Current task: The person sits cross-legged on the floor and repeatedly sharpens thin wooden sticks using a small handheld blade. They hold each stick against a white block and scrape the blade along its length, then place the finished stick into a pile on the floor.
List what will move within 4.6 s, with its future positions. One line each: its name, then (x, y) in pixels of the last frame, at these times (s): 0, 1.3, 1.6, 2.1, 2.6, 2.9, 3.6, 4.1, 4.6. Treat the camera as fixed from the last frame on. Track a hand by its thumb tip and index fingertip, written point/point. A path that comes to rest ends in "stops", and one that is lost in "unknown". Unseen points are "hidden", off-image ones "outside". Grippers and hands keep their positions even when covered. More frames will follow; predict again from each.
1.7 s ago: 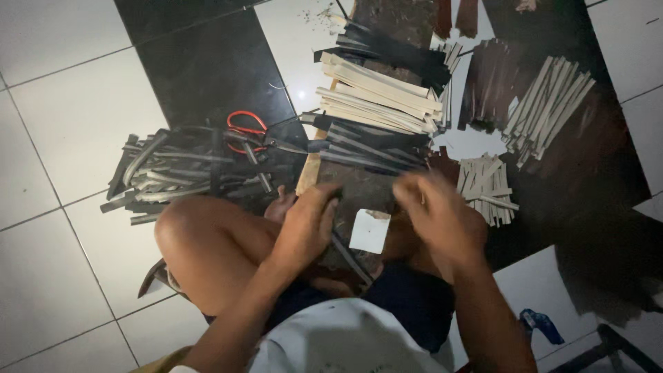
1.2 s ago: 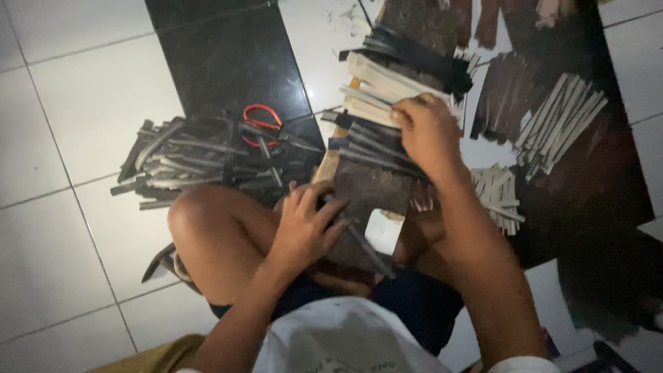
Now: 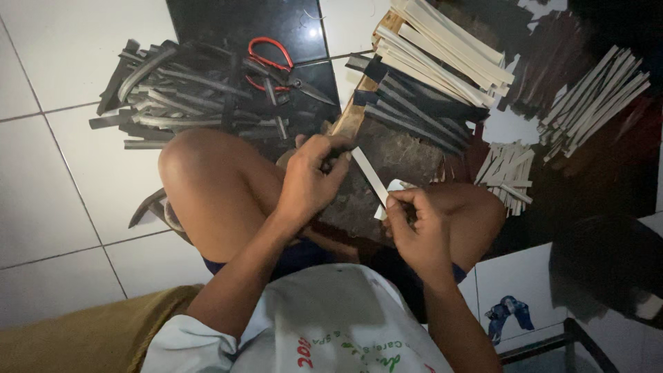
dark grey strip: (367, 184) (371, 192) (367, 172) (365, 178) (368, 172) (363, 162) (366, 166) (363, 159) (398, 149)
cream strip: (374, 180) (374, 190) (367, 174) (368, 174) (365, 173) (361, 164) (363, 167) (360, 160) (393, 150)
left hand: (347, 158)/(347, 142) (356, 199)/(367, 172) (347, 187)/(360, 162) (353, 189)/(364, 169) (353, 194)/(369, 174) (367, 215)/(383, 194) (373, 223)/(391, 202) (374, 218)/(394, 205) (413, 218)/(410, 214)
right hand: (389, 201)/(388, 199) (389, 208)/(393, 201) (378, 188)/(389, 187) (389, 200)/(399, 200) (389, 204)/(398, 204) (389, 204)/(396, 200) (402, 219)/(406, 209) (399, 204)/(407, 197) (419, 215)/(415, 206)

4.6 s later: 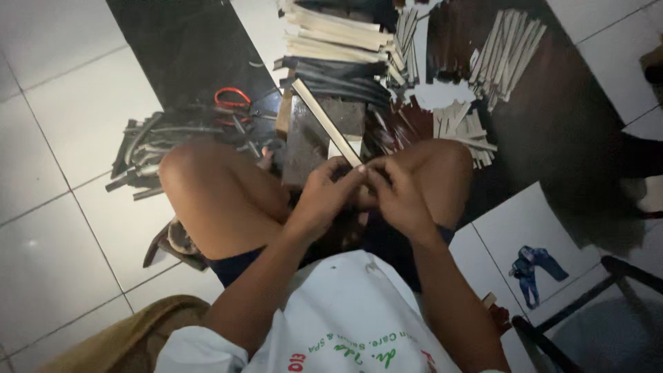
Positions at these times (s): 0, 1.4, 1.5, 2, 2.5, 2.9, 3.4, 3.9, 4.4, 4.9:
cream strip: (327, 124) (436, 17) (415, 41) hidden hidden hidden hidden hidden hidden hidden
dark grey strip: hidden hidden hidden hidden (340, 38) (323, 130) (322, 132) (316, 153) (336, 157) (335, 157)
long grey strip: hidden hidden hidden hidden (334, 22) (330, 98) (327, 101) (332, 105) stops
left hand: (361, 170)/(362, 172) (313, 130)/(319, 130) (305, 132)/(310, 130) (296, 135)/(299, 131) (290, 131)/(294, 128) (305, 134)/(279, 117) (292, 133)/(292, 123) (271, 142)/(280, 130) (298, 145)/(292, 131) (298, 150)/(292, 140)
right hand: (372, 173)/(369, 169) (436, 58)/(437, 59) (419, 60)/(427, 59) (353, 19)/outside (364, 46)/(366, 39) (360, 120)/(359, 111) (354, 119)/(352, 109) (338, 168)/(337, 152) (356, 67)/(358, 52) (351, 48)/(358, 41)

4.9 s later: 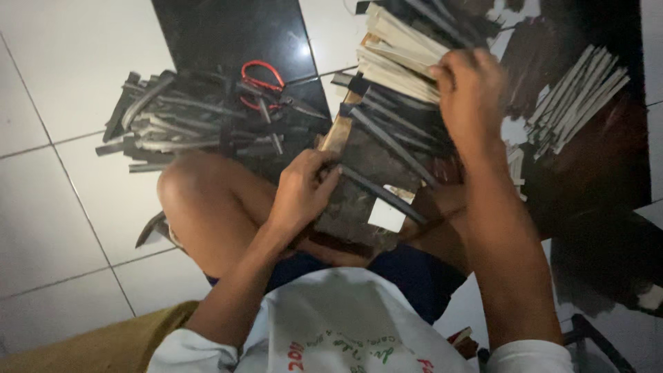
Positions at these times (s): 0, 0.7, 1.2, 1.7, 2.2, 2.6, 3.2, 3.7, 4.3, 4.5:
dark grey strip: (377, 191) (363, 187) (368, 181) (379, 182) (429, 177) (469, 172) (378, 198) (369, 192) (358, 191) (357, 190)
cream strip: (404, 62) (368, 182) (387, 164) (441, 155) (479, 183) (560, 221) (466, 237) (393, 199) (362, 187) (361, 187)
left hand: (338, 171)/(333, 157) (337, 170)/(334, 159) (337, 172)/(337, 158) (355, 178)/(356, 163) (367, 170)/(398, 144) (382, 171)/(406, 146) (345, 174)/(344, 158) (335, 171)/(331, 151) (334, 173)/(335, 164) (340, 175)/(335, 164)
right hand: (432, 65)/(445, 59) (377, 188)/(379, 182) (399, 173)/(401, 165) (435, 173)/(451, 160) (457, 185)/(465, 176) (524, 204)/(521, 205) (438, 236)/(436, 231) (406, 212)/(405, 199) (368, 191)/(370, 185) (367, 191)/(370, 184)

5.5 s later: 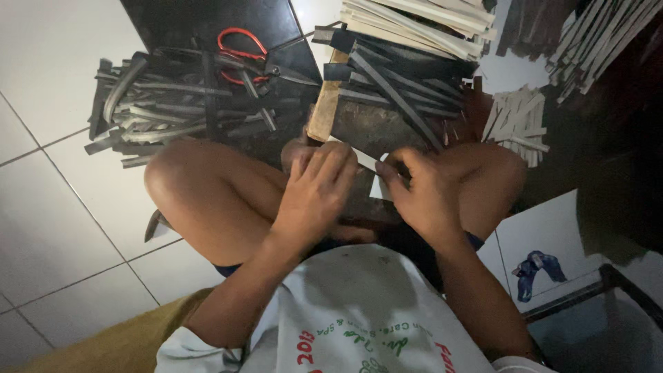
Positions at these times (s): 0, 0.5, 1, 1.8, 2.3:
dark grey strip: (368, 157) (361, 153) (363, 155) (353, 147) (350, 146)
cream strip: (368, 162) (361, 157) (363, 160) (351, 151) (349, 150)
left hand: (347, 183)/(352, 151) (351, 179)/(351, 149) (352, 183)/(359, 155) (359, 188)/(369, 156) (371, 196)/(383, 166)
right hand: (379, 166)/(389, 160) (379, 166)/(393, 159) (394, 174)/(401, 167) (399, 176)/(405, 171) (395, 175)/(404, 176)

